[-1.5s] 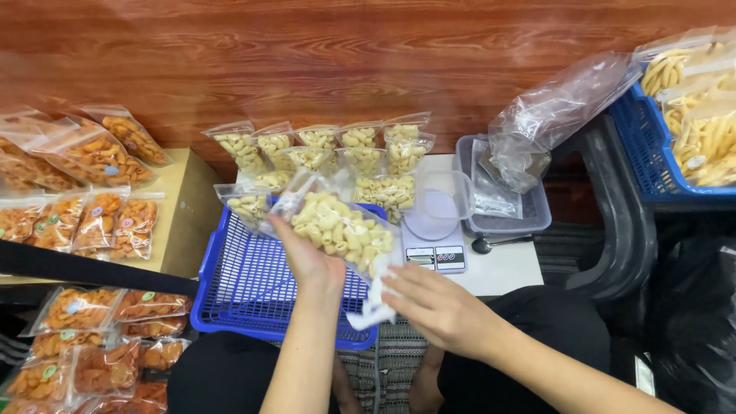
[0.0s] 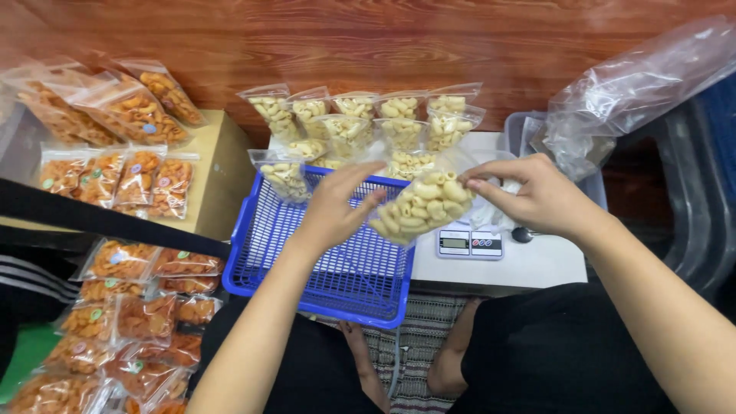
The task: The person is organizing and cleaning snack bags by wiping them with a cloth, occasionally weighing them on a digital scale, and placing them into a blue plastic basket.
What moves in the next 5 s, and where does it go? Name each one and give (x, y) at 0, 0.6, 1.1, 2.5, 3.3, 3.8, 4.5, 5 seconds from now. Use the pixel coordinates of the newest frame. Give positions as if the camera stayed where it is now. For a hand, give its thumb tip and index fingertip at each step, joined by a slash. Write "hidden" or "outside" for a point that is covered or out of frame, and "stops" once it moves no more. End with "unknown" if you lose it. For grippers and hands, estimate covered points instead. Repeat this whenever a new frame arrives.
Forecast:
white wiping cloth: (489, 209) (329, 197) hidden (370, 233) hidden hidden hidden hidden
zip bag of pale snacks: (423, 204) (300, 193) (278, 192) (325, 202) (327, 192) (317, 191) stops
left hand: (382, 188)/(384, 169) (238, 153)/(245, 161) (220, 150)/(234, 159) (286, 178)/(248, 150) (259, 218)/(243, 187) (266, 179)/(238, 164) (268, 180)/(231, 156) (270, 182)/(232, 156)
right hand: (468, 186)/(458, 180) (309, 179)/(307, 176) (274, 179)/(275, 176) (363, 216)/(377, 186) (336, 176)/(334, 171) (307, 169)/(307, 167) (312, 175)/(309, 164) (308, 167)/(307, 155)

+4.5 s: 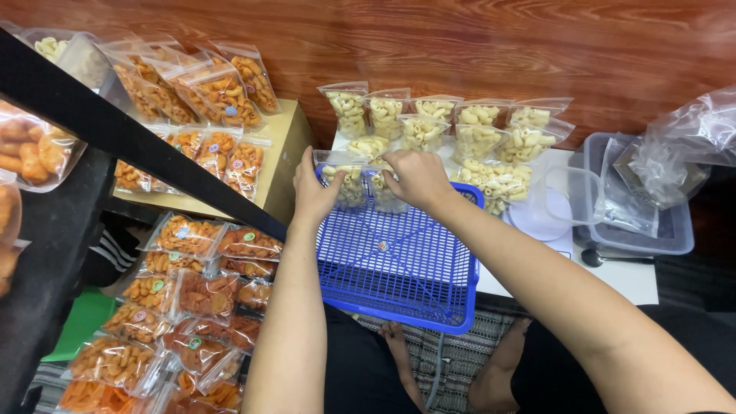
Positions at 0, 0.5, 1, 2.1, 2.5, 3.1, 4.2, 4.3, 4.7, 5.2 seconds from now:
white wiping cloth: hidden hidden (509, 151) hidden hidden (482, 193) (500, 175) (526, 161) (503, 187) (462, 229)
zip bag of pale snacks: (368, 146) (368, 146) (368, 146) (355, 133) (350, 129) (433, 210) (460, 246) (456, 242) (473, 262) (467, 221)
left hand: (345, 175)/(311, 147) (345, 177)/(311, 148) (350, 173)/(318, 143) (343, 166)/(311, 154) (343, 169)/(310, 152) (444, 223)/(424, 165) (466, 244)/(460, 179) (461, 240)/(448, 186) (492, 259)/(476, 212) (426, 198)/(466, 188)
right hand: (387, 175)/(385, 163) (391, 166)/(391, 154) (493, 154)/(489, 148) (375, 163)/(350, 154) (360, 132)/(350, 124) (464, 161)/(466, 147) (514, 196)/(498, 175) (530, 190)/(523, 168) (509, 198)/(493, 183) (461, 257)/(443, 235)

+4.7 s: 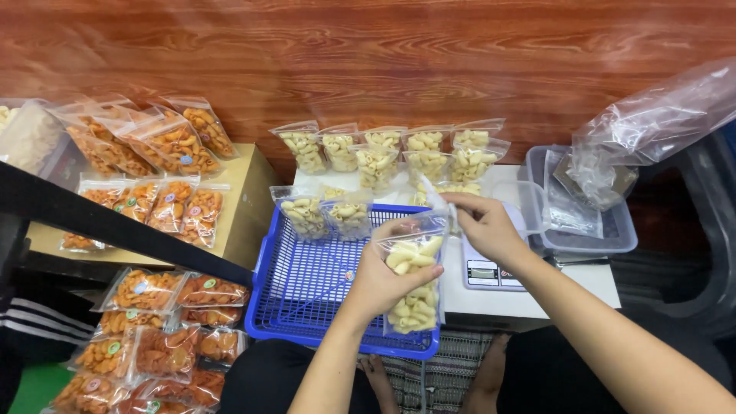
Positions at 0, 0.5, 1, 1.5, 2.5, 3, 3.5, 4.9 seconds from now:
white wiping cloth: (439, 201) (400, 245) (407, 220) (416, 214) (412, 232) (440, 179) (413, 225) (410, 215)
zip bag of pale snacks: (412, 276) (400, 237) (407, 280) (407, 276) (401, 276) (404, 275) (407, 274) (405, 266)
left hand: (433, 271)/(415, 227) (362, 219)/(404, 206) (373, 221)/(403, 245) (413, 231)/(382, 199) (422, 259)/(404, 225) (425, 273)/(417, 226) (425, 262)/(404, 200) (402, 219)/(409, 203)
right hand: (447, 211)/(430, 198) (403, 273)/(381, 253) (415, 253)/(391, 226) (431, 217)/(414, 202) (428, 250)/(403, 224) (460, 218)/(436, 195) (444, 236)/(419, 225) (437, 243)/(413, 220)

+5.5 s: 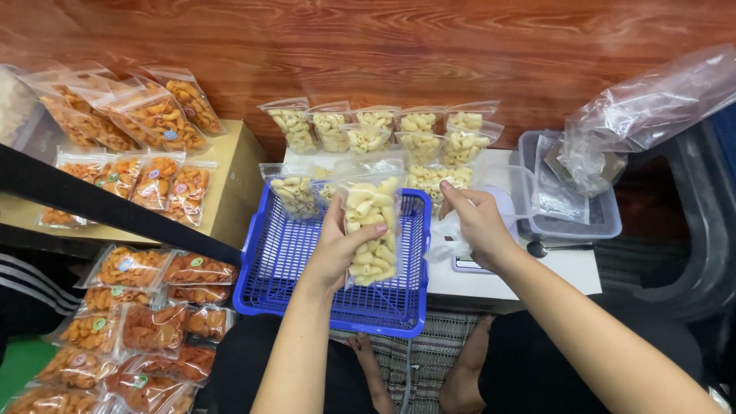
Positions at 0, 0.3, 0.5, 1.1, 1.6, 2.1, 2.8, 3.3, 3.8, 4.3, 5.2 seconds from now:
zip bag of pale snacks: (370, 224) (407, 253) (393, 243) (347, 230) (293, 201) (292, 212) (282, 216) stops
left hand: (386, 235)/(365, 196) (415, 273)/(416, 220) (399, 243)/(394, 206) (357, 248)/(329, 204) (253, 385)/(222, 353) outside/(224, 408) outside/(221, 406) (292, 396)/(224, 372) (287, 397)/(220, 376) stops
right hand: (443, 184)/(448, 214) (410, 207)/(410, 221) (406, 209)/(394, 217) (386, 209)/(381, 215) (307, 187)/(309, 190) (307, 198)/(317, 205) (284, 197)/(298, 188) (370, 161)/(369, 158) (435, 194)/(437, 177) (450, 211)/(442, 181) (452, 200)/(440, 171)

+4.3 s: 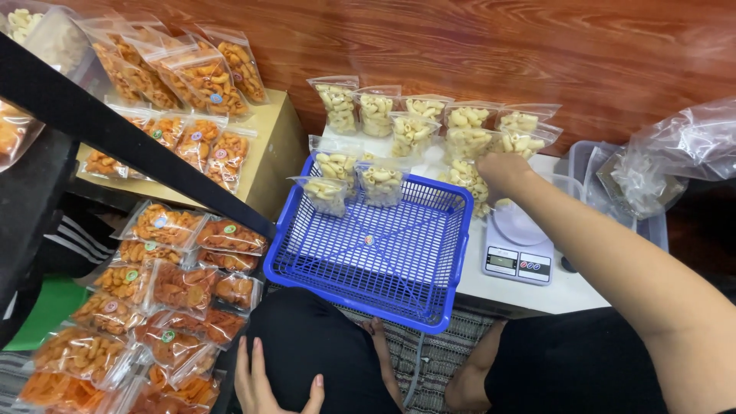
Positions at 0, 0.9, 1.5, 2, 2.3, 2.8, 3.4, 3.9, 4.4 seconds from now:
white wiping cloth: hidden hidden hidden hidden hidden hidden (470, 249) (434, 301) (445, 260)
zip bag of pale snacks: (471, 178) (473, 172) (488, 171) (468, 229) (442, 248) (467, 273) (465, 285) (459, 265) (445, 295)
small clear plastic tub: (558, 195) (558, 195) (558, 195) (558, 195) (541, 186) (561, 188) (557, 198) stops
left hand: (317, 370)/(257, 339) (318, 370)/(258, 339) (386, 359)/(374, 339) (472, 246)/(435, 228) (429, 242)/(413, 234) (472, 278)/(445, 235) (435, 252)/(473, 242) (399, 238)/(471, 241) (416, 259)/(463, 250)
right hand: (491, 209)/(488, 176) (497, 198)/(489, 166) (514, 170)/(502, 163) (491, 259)/(486, 217) (550, 220)/(540, 199) (541, 215)/(548, 197) (482, 282)/(460, 263) (439, 307)/(430, 290) (454, 278)/(445, 267)

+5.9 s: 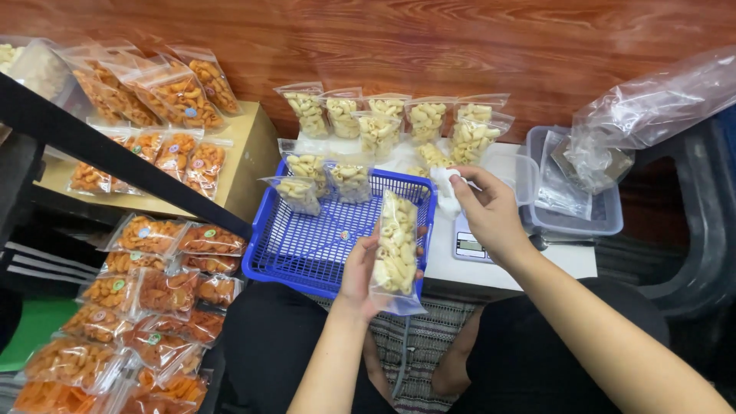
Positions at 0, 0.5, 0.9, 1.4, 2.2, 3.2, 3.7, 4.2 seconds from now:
white wiping cloth: (445, 190) (437, 238) (406, 238) (406, 262) (400, 194) (363, 182) hidden hidden
zip bag of pale snacks: (396, 247) (386, 229) (392, 220) (339, 212) (348, 185) (338, 194) stops
left hand: (380, 237)/(408, 218) (369, 211)/(364, 210) (374, 212)/(387, 203) (308, 209)/(327, 195) (259, 232)/(239, 219) (261, 235)/(256, 225) (261, 238)/(259, 227) (268, 238)/(265, 226)
right hand: (451, 182)/(443, 174) (444, 232)/(440, 216) (398, 258)/(387, 242) (398, 270)/(392, 254) (380, 180)/(379, 173) (354, 185)/(353, 173) (455, 182)/(454, 175) (464, 177)/(463, 182)

